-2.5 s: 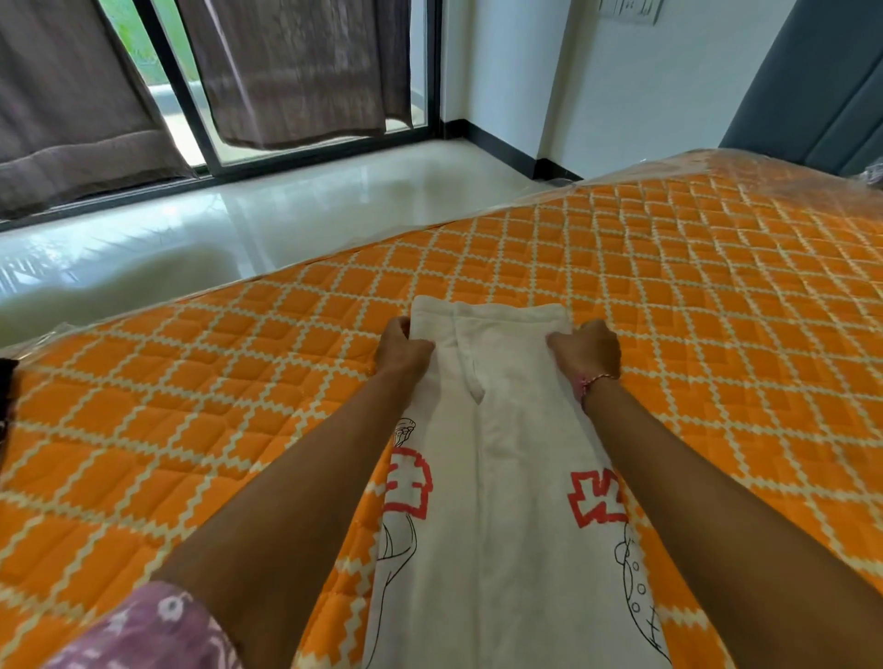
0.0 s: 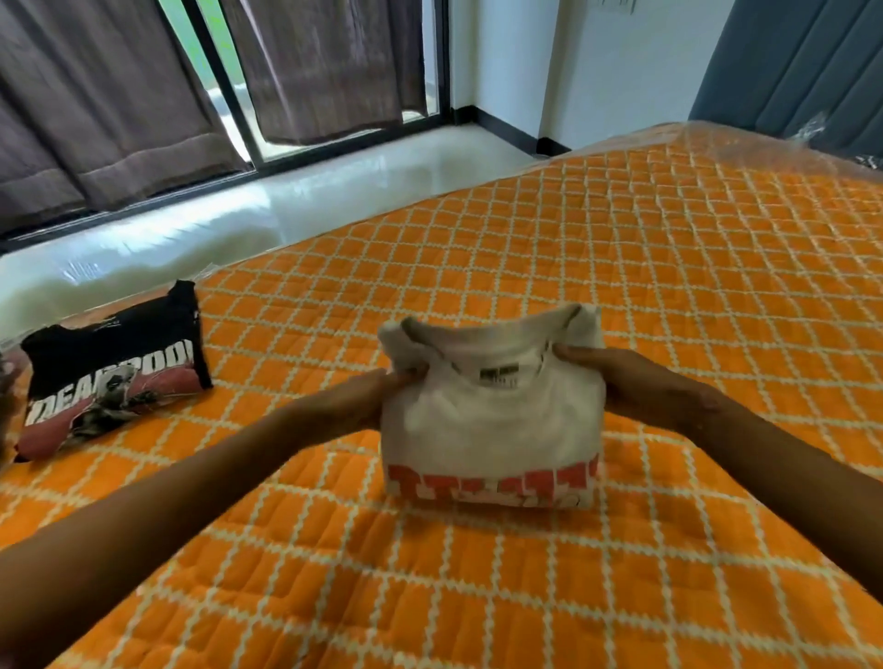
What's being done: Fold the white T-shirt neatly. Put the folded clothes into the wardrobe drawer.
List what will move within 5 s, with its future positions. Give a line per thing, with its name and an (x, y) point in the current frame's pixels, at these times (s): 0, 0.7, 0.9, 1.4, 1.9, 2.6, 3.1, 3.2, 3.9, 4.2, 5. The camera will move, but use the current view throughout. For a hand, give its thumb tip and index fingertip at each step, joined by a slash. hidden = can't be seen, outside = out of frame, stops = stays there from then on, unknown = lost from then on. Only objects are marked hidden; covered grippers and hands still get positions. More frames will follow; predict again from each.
white T-shirt with red print: (493, 414) (484, 419) (479, 411) (486, 395) stops
left hand: (438, 358)/(446, 379) (420, 343)/(406, 350) (396, 344)/(379, 334) outside unknown
right hand: (550, 354)/(531, 359) (551, 339)/(560, 331) (538, 317)/(541, 293) (265, 316)/(210, 268) unknown

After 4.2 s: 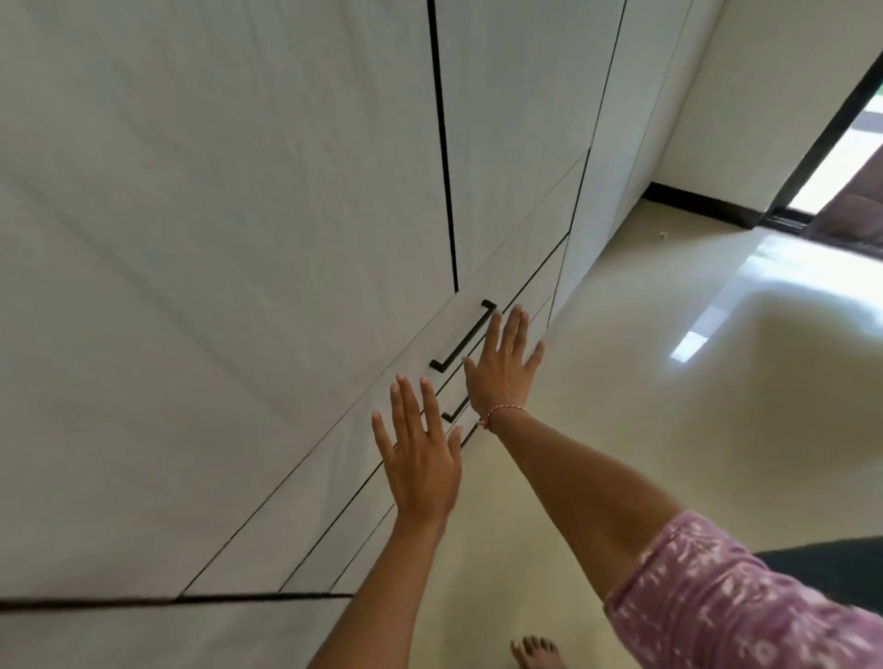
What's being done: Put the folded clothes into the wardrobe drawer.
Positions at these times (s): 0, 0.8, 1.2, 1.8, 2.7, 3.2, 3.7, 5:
white wardrobe drawer with black handle: (448, 342) (438, 355) (442, 374) (503, 431) (615, 534) (506, 401) stops
left hand: (456, 423)/(419, 377) (419, 422)/(398, 365) (421, 437)/(411, 388) (564, 579)/(534, 510) outside outside outside outside/(817, 604)
right hand: (466, 352)/(506, 310) (464, 356)/(478, 310) (496, 373)/(518, 327) (572, 451)/(591, 404) (775, 580)/(788, 518) outside outside outside

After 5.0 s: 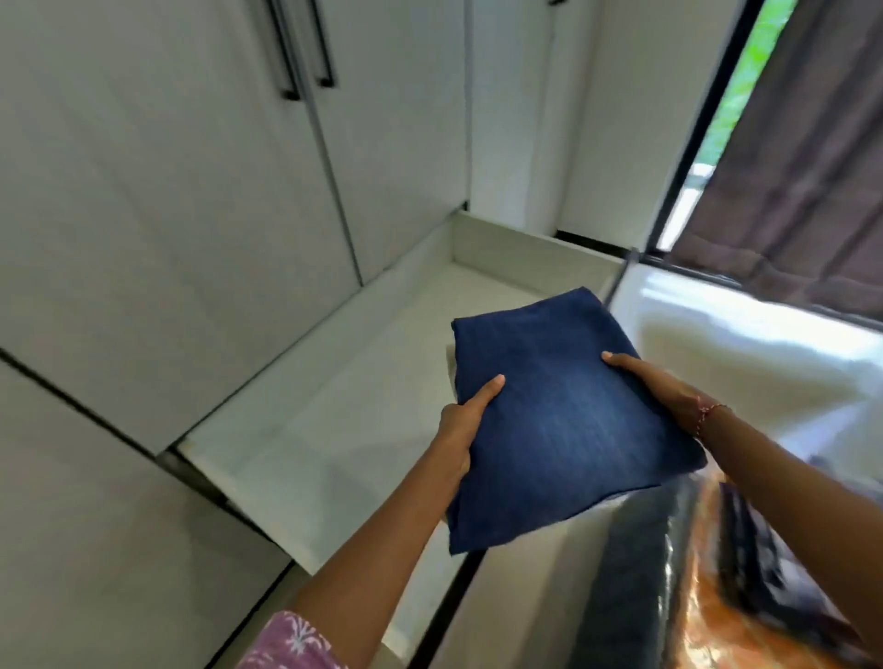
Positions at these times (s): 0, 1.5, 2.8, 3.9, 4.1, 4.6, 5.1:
folded blue jeans and beige trousers: (563, 414) (317, 465) stops
left hand: (506, 374)/(492, 398) (493, 365)/(455, 338) outside outside outside outside outside
right hand: (596, 354)/(597, 373) (547, 349)/(562, 315) outside outside outside outside outside

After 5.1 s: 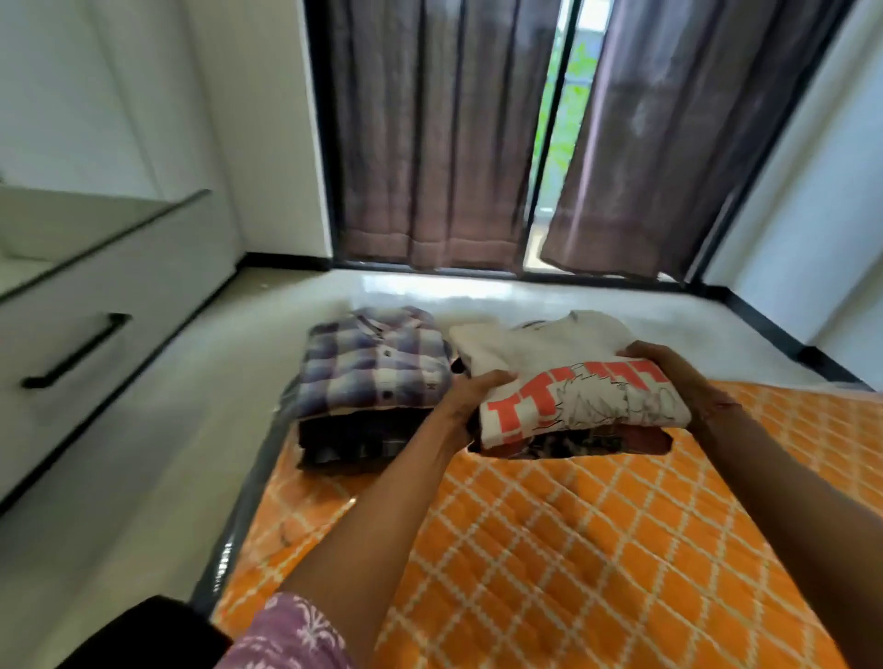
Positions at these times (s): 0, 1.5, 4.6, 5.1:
white T-shirt with red print: (573, 379) outside outside outside
black Deadpool T-shirt: (577, 443) outside outside outside
stack of plaid and dark shirts: (373, 379) hidden (131, 135) outside
left hand: (504, 373)/(505, 371) outside (4, 95)/(66, 168) outside
right hand: (602, 347)/(589, 359) outside unknown

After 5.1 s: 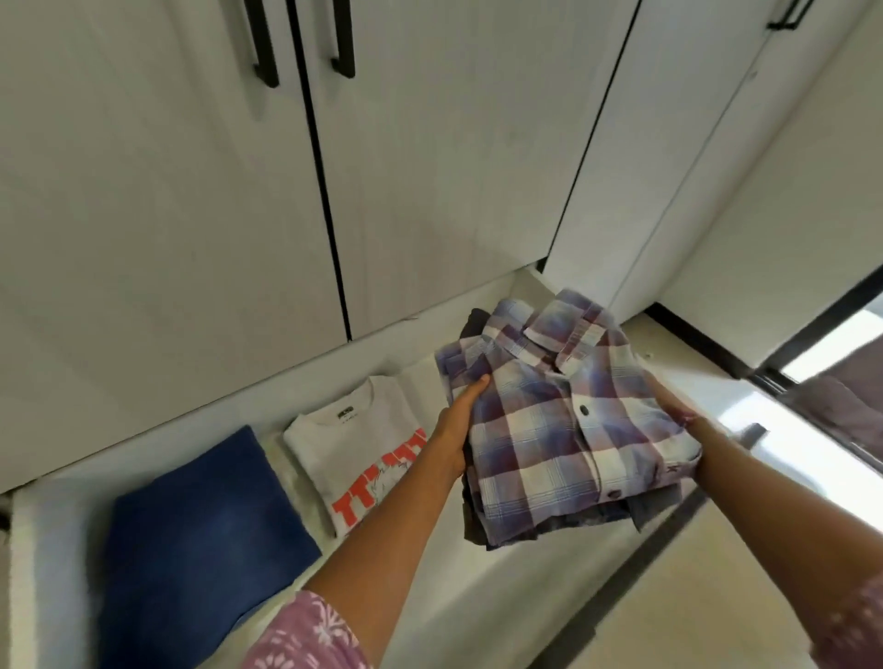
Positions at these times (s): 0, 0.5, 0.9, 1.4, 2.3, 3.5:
stack of plaid and dark shirts: (566, 421) (486, 381) (485, 375) (474, 377) (474, 377) hidden
white wardrobe drawer with black handle: (421, 552) (421, 552) (421, 552) (421, 552) (382, 542) (364, 419)

